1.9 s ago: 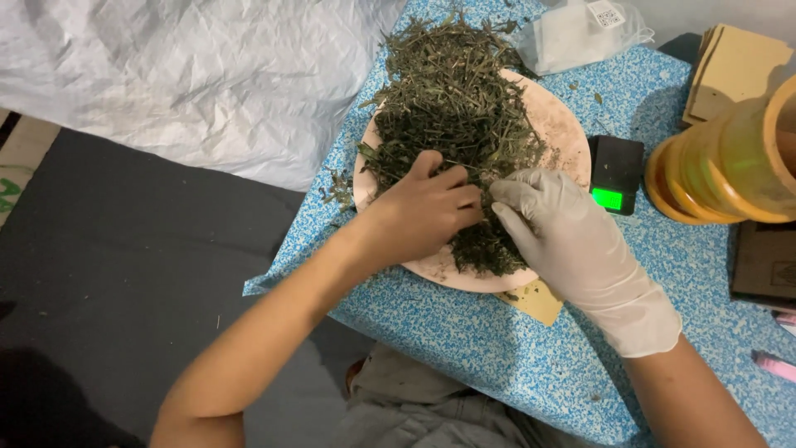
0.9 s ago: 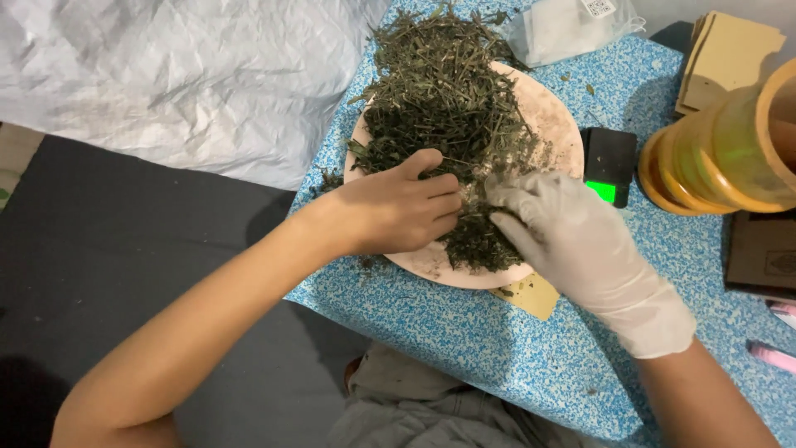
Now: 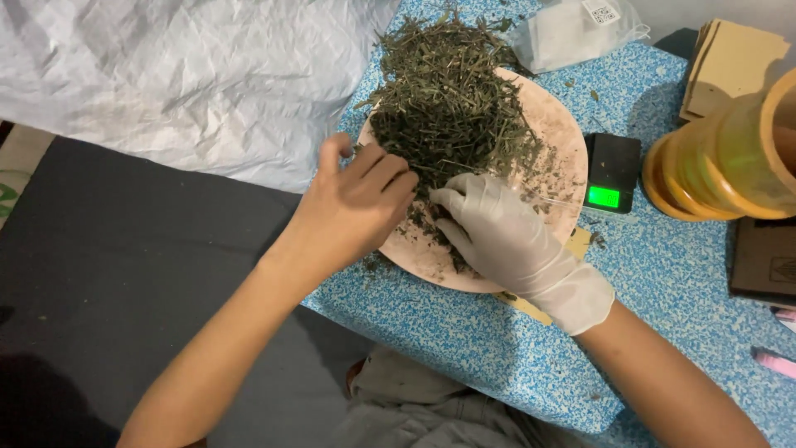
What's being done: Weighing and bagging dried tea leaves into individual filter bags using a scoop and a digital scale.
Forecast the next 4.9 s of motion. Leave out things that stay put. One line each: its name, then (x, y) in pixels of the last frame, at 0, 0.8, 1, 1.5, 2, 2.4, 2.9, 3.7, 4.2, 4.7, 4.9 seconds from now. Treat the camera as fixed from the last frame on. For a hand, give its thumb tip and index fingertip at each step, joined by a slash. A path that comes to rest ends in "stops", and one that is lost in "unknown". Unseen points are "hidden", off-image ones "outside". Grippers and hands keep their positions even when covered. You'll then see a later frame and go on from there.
small heap of dried tea leaves: (448, 236) (451, 238) (477, 250) stops
left hand: (406, 182)/(402, 190) (402, 214)/(409, 204) (421, 222)/(429, 212) (448, 237)/(454, 234) (422, 211)/(420, 208) (392, 173)/(390, 174) (391, 177)/(395, 159) (441, 204)/(461, 203) (445, 201)/(453, 206) (438, 192)/(464, 196) (420, 196)/(487, 200)
right hand: (436, 219)/(438, 199) (459, 245)/(450, 236) (480, 216)/(467, 208) (482, 196)/(479, 177) (462, 167)/(464, 166) (482, 220)/(487, 219) (455, 190)/(460, 198) (493, 213)/(495, 219) (486, 215)/(489, 220) (515, 229)/(489, 224) (550, 215)/(516, 195)

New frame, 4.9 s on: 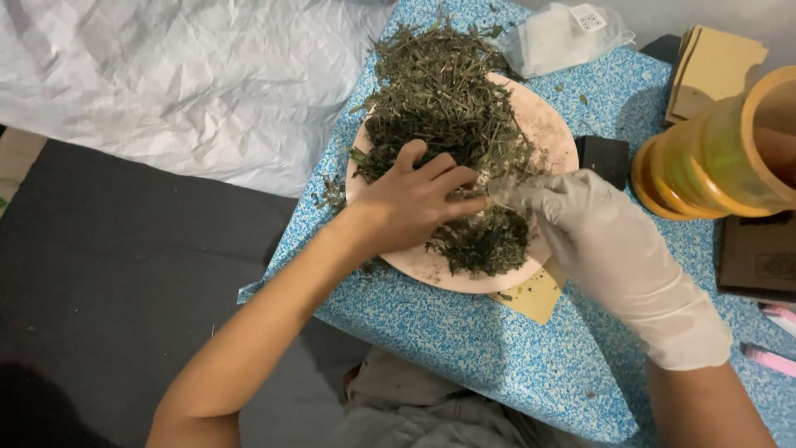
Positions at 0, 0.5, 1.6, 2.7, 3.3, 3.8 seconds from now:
clear plastic scoop: (502, 190) (510, 184) (508, 170) stops
left hand: (417, 198)/(483, 201) (413, 188)/(453, 180) (448, 172)/(447, 165) (426, 182)/(436, 167) (428, 181)/(437, 165) (442, 180)/(453, 171)
right hand: (546, 215)/(512, 196) (535, 227)/(517, 193) (465, 254)/(475, 221) (467, 259)/(455, 222) (485, 258)/(443, 232) (489, 263)/(474, 242)

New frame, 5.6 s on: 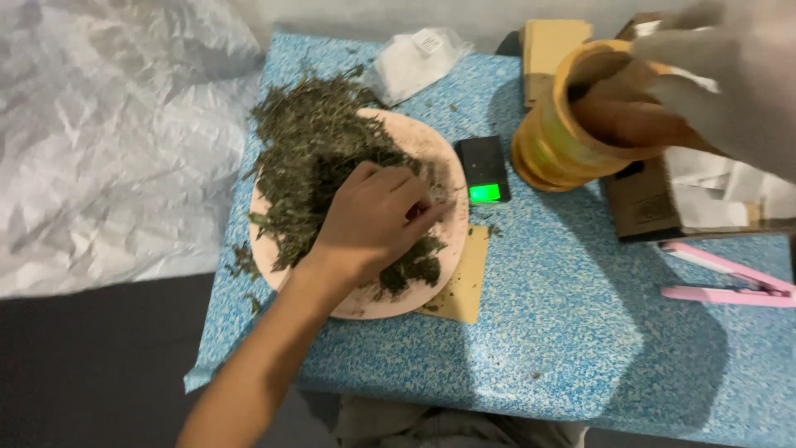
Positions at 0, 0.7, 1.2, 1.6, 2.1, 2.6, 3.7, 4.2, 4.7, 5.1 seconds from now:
small heap of dried tea leaves: (410, 265) (397, 258) (385, 258) (376, 257) (388, 253) (397, 244) (398, 236) (396, 248) (396, 248) (404, 244)
left hand: (448, 212)/(422, 213) (370, 156)/(374, 132) (378, 162)/(380, 137) (378, 165)/(382, 140) (378, 166)/(383, 141) (381, 168)/(386, 141) (379, 166)/(381, 141) (372, 164)/(377, 143) stops
right hand: (649, 67)/(635, 47) (414, 243)/(421, 256) (401, 242)/(406, 247) (388, 269)/(385, 272) (394, 273)/(394, 269) (401, 273)/(380, 256) (412, 231)/(399, 217) unknown

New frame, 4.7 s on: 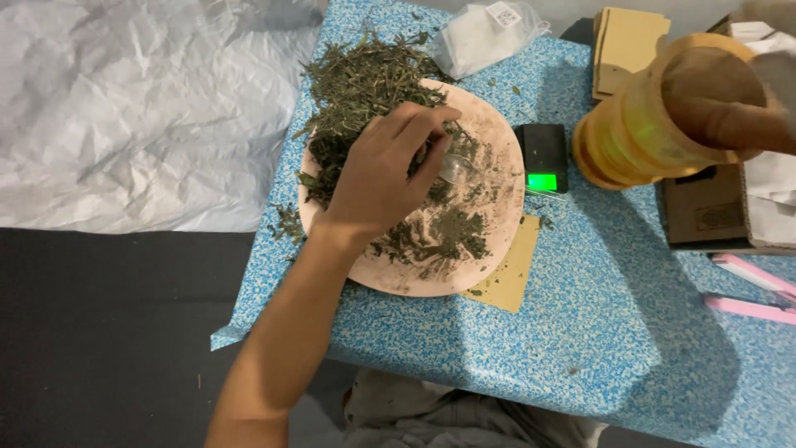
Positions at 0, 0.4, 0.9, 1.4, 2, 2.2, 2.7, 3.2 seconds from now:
small heap of dried tea leaves: (459, 233) (462, 229) (457, 223) (444, 234) (651, 126) (768, 65) hidden hidden
brown wooden pestle: (741, 126) (741, 126) (741, 126) (741, 126) (741, 126) (741, 126) (741, 126) outside
left hand: (445, 142)/(455, 123) (448, 143)/(457, 119) (449, 145)/(458, 122) (447, 146)/(457, 122) (448, 149)/(460, 125) (455, 154)/(468, 130) (427, 122)/(467, 102) (617, 261)/(632, 223)

